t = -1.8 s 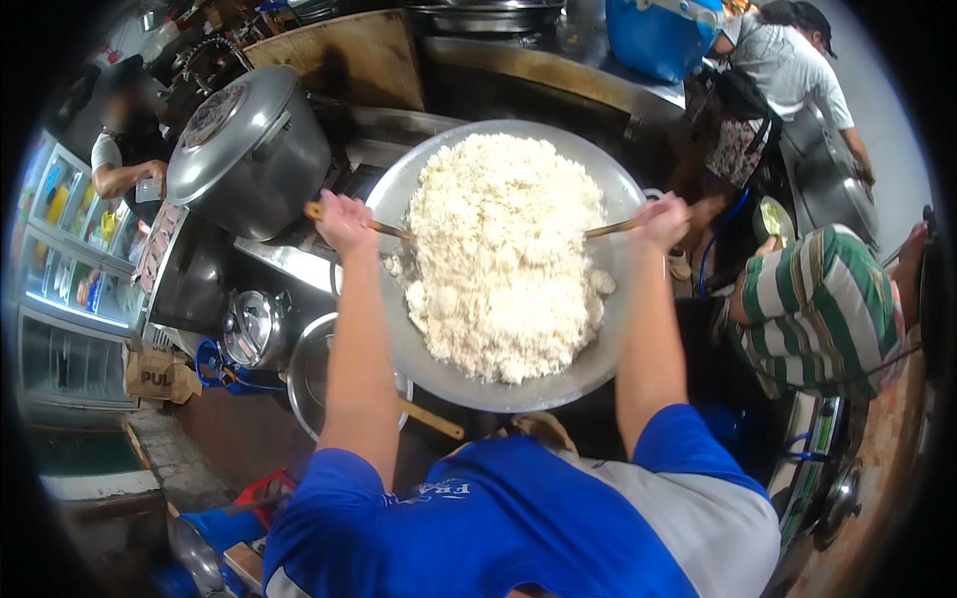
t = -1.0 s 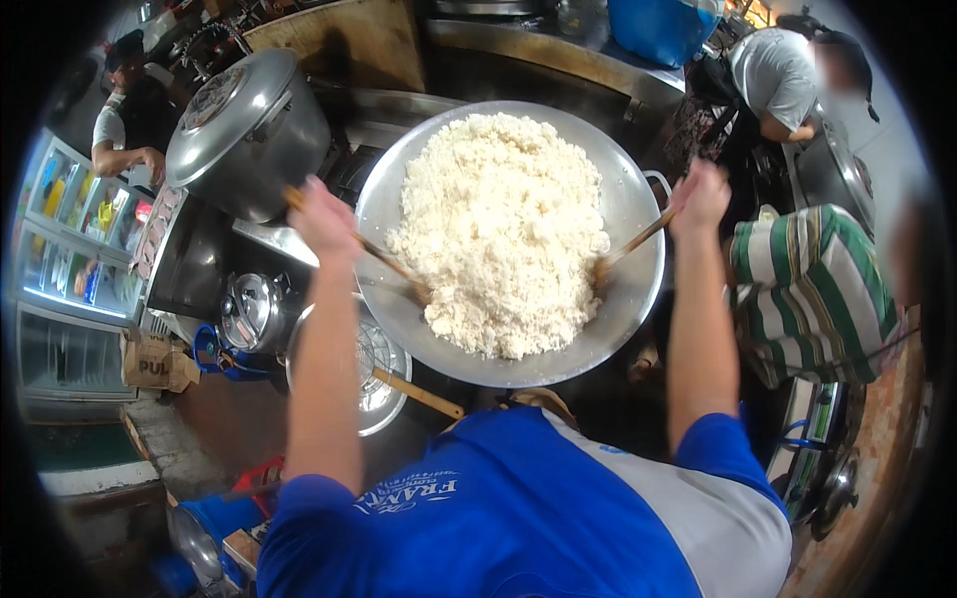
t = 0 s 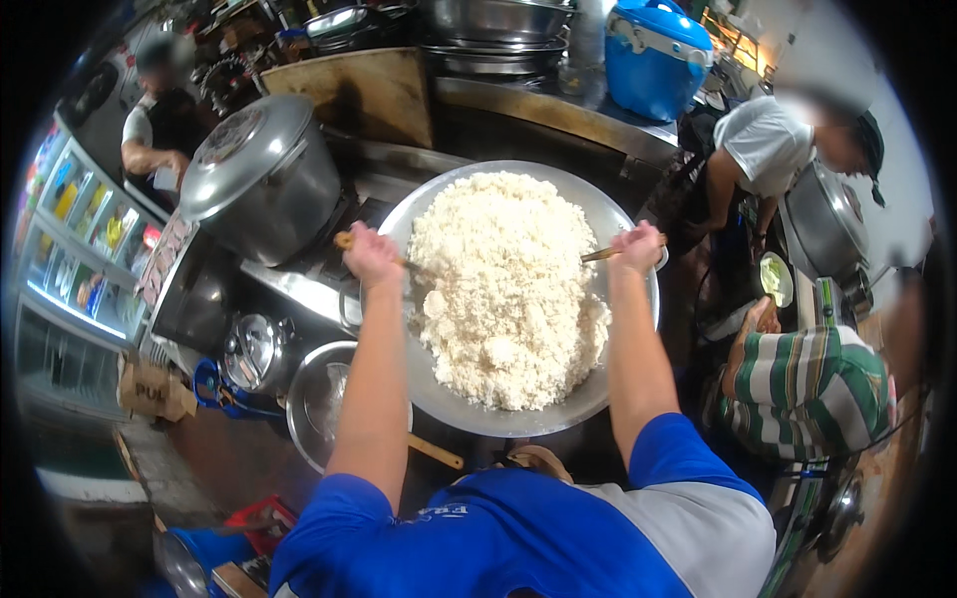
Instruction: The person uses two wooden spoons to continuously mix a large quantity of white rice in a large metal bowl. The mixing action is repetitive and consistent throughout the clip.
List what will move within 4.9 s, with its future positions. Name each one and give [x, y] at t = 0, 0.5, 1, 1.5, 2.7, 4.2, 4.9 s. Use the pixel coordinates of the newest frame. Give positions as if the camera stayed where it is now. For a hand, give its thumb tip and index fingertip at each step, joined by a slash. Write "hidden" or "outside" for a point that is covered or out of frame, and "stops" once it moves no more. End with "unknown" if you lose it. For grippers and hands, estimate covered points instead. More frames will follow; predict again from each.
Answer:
long wooden spoon: [401, 262] [406, 202] [406, 243] [402, 206] [413, 206] [425, 241] [421, 166]
long wooden spoon: [606, 253] [596, 180] [581, 233] [591, 180] [575, 178] [473, 219] [511, 140]
left hand: [355, 222]/[365, 238] [343, 112]/[352, 142] [359, 207]/[371, 226] [345, 122]/[354, 156] [353, 161]/[385, 184] [392, 171]/[408, 198] [369, 70]/[383, 109]
right hand: [647, 221]/[642, 234] [633, 83]/[634, 115] [622, 203]/[621, 223] [628, 86]/[629, 112] [628, 134]/[634, 159] [472, 157]/[477, 179] [519, 42]/[521, 68]

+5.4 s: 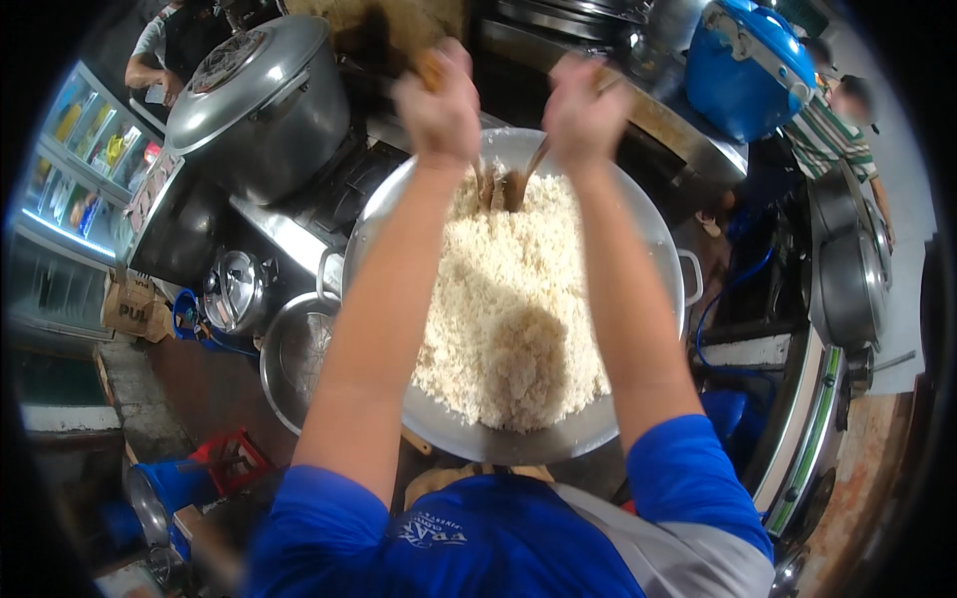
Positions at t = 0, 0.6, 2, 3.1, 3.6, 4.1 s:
long wooden spoon: [478, 167] [471, 165] [411, 207] [426, 158] [323, 255] [430, 188]
long wooden spoon: [538, 152] [533, 170] [492, 188] [493, 128] [471, 208] [573, 185]
left hand: [453, 44]/[462, 88] [456, 40]/[465, 69] [403, 107]/[403, 147] [437, 22]/[436, 69] [271, 61]/[270, 113] outside/[348, 39]
right hand: [577, 59]/[567, 84] [551, 62]/[552, 89] [495, 119]/[503, 141] [496, 20]/[501, 36] [482, 66]/[498, 98] [611, 12]/[614, 49]

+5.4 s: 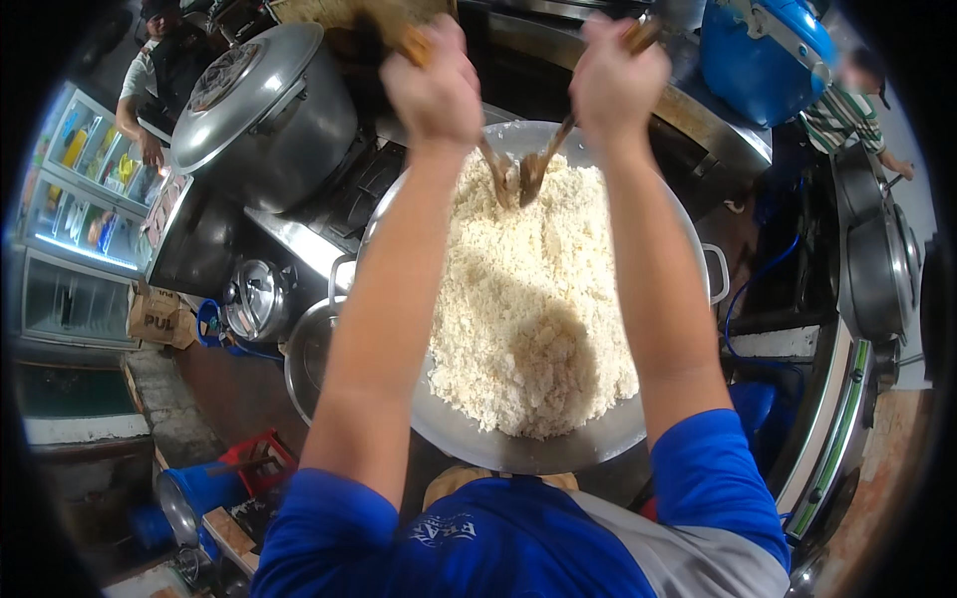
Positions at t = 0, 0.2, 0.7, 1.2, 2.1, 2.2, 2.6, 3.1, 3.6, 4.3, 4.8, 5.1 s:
long wooden spoon: [484, 148] [483, 154] [500, 135] [554, 145] [535, 126] [444, 139] [404, 209] [465, 218] [420, 211] [407, 170] [432, 203] [464, 181]
long wooden spoon: [564, 130] [555, 136] [599, 104] [594, 146] [738, 187] [760, 223] [647, 244] [611, 175] [654, 227] [686, 167] [620, 205] [628, 173]
left hand: [458, 34]/[469, 72] [456, 25]/[462, 58] outside/[498, 35] [556, 35]/[554, 65] outside/[518, 18] outside/[387, 35] [342, 145]/[356, 171] [405, 40]/[426, 95] [360, 143]/[371, 170] outside/[330, 35] [373, 139]/[388, 167] [400, 39]/[419, 91]
right hand: [573, 34]/[574, 57] [566, 24]/[564, 46] outside/[616, 21] [598, 57]/[601, 73] [805, 105]/[791, 104] [853, 156]/[842, 164] [692, 212]/[685, 231] [648, 51]/[658, 90] [707, 182]/[707, 201] [721, 41]/[741, 87] [668, 165]/[666, 190] [672, 74]/[686, 107]

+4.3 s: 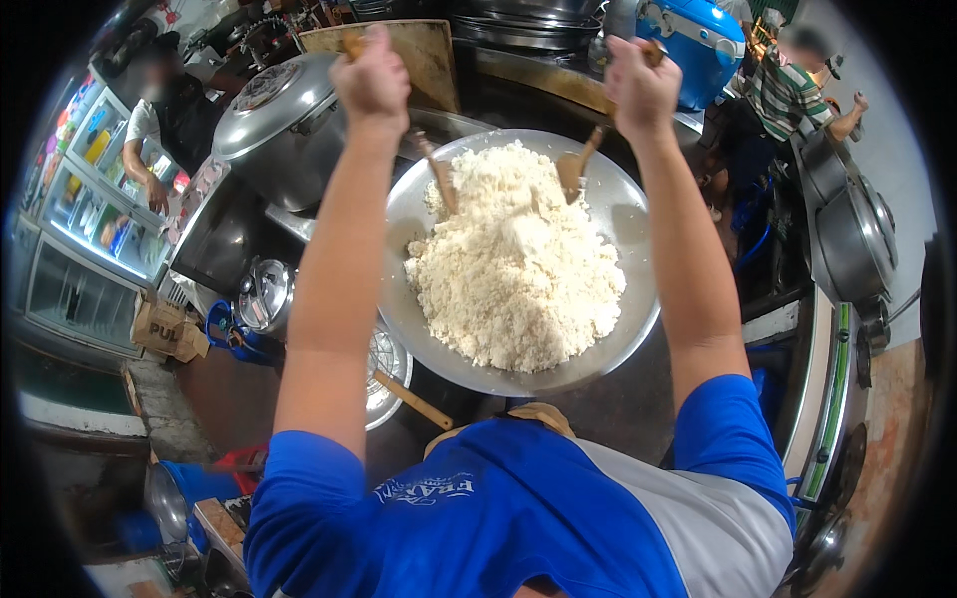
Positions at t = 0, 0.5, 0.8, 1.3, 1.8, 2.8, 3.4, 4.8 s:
long wooden spoon: [419, 141] [432, 190] [455, 156] [396, 228] [448, 148] [393, 148] [455, 196] [415, 223]
long wooden spoon: [603, 127] [582, 191] [568, 143] [636, 224] [585, 135] [620, 145] [585, 188] [441, 199]
left hand: [379, 27]/[377, 55] [388, 142]/[398, 163] [414, 64]/[426, 96] [334, 189]/[351, 208] [400, 48]/[407, 78] [337, 48]/[342, 75] [421, 113]/[428, 142] [391, 139]/[397, 160]
right hand: [611, 39]/[628, 65] [617, 155]/[617, 174] [589, 72]/[600, 91] [673, 178]/[675, 192] [595, 52]/[615, 76] [643, 58]/[653, 80] [617, 116]/[625, 133] [428, 130]/[436, 144]

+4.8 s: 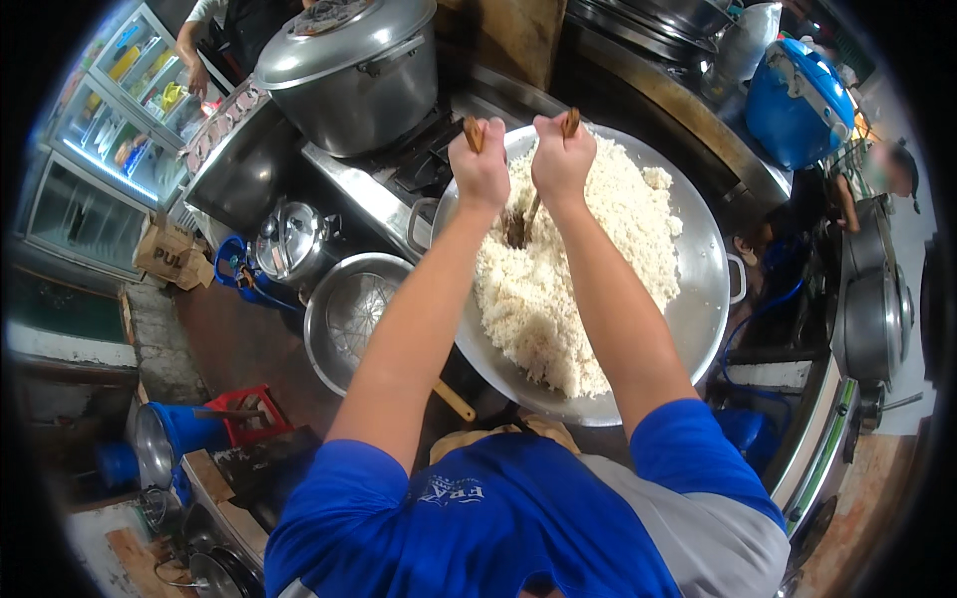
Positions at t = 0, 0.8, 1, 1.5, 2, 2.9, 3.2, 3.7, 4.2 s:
long wooden spoon: [505, 218] [510, 201] [508, 172] [500, 168] [556, 176] [576, 216] [683, 140] [678, 194] [691, 163]
long wooden spoon: [537, 197] [542, 187] [554, 153] [570, 141] [622, 155] [679, 192] [761, 171] [726, 188] [718, 178]
left hand: [499, 115]/[499, 141] [500, 105]/[501, 139] [499, 59]/[502, 98] [494, 59]/[490, 95] [561, 52]/[561, 85] [606, 104]/[598, 134] [708, 6]/[699, 40] [705, 113]/[702, 134] [712, 67]/[707, 102]
right hand: [540, 115]/[544, 134] [543, 106]/[547, 123] [549, 65]/[558, 86] [561, 45]/[576, 65] [633, 61]/[640, 80] [732, 125]/[721, 152] [815, 104]/[813, 116] [752, 119]/[751, 139] [742, 99]/[743, 120]

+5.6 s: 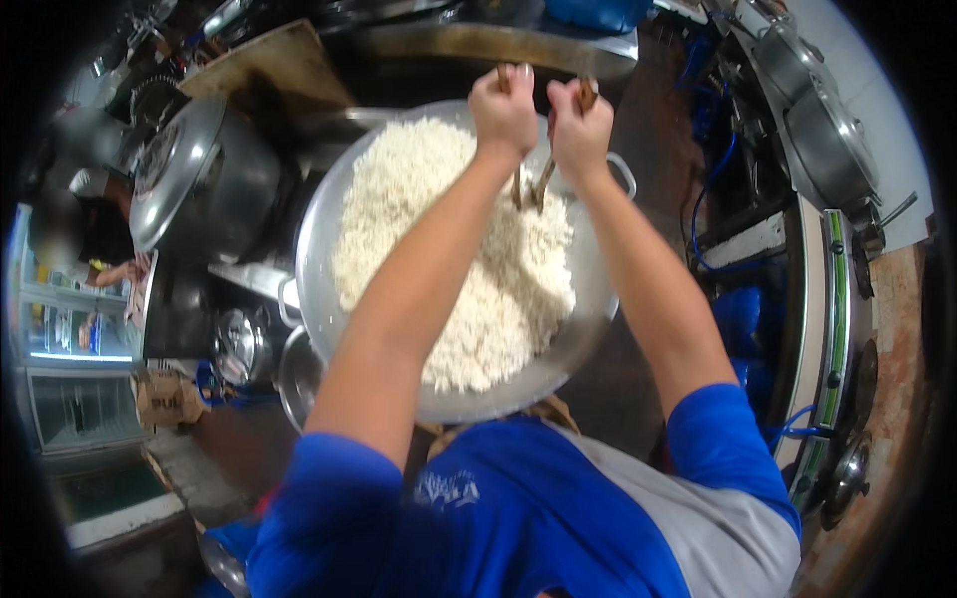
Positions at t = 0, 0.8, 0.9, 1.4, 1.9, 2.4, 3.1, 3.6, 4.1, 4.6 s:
long wooden spoon: [516, 173] [324, 190] [264, 225] [337, 279] [308, 187] [337, 241] [268, 208] [355, 214] [270, 211] [363, 247]
long wooden spoon: [550, 164] [563, 153] [592, 179] [565, 240] [469, 108] [553, 199] [548, 111] [508, 165] [538, 108] [500, 205]
left hand: [522, 67]/[523, 93] [228, 69]/[235, 114] [166, 117]/[183, 150] [274, 236]/[295, 262] [218, 68]/[230, 106] [274, 192]/[294, 215] [181, 120]/[191, 154] [308, 163]/[321, 186] [169, 107]/[184, 142] [306, 186]/[322, 215]
right hand: [550, 85]/[559, 105] outside/[634, 9] [688, 19]/[684, 48] [627, 190]/[621, 213] outside [598, 153]/[597, 171] outside/[564, 22] [531, 114]/[548, 135] outside [522, 134]/[526, 147]

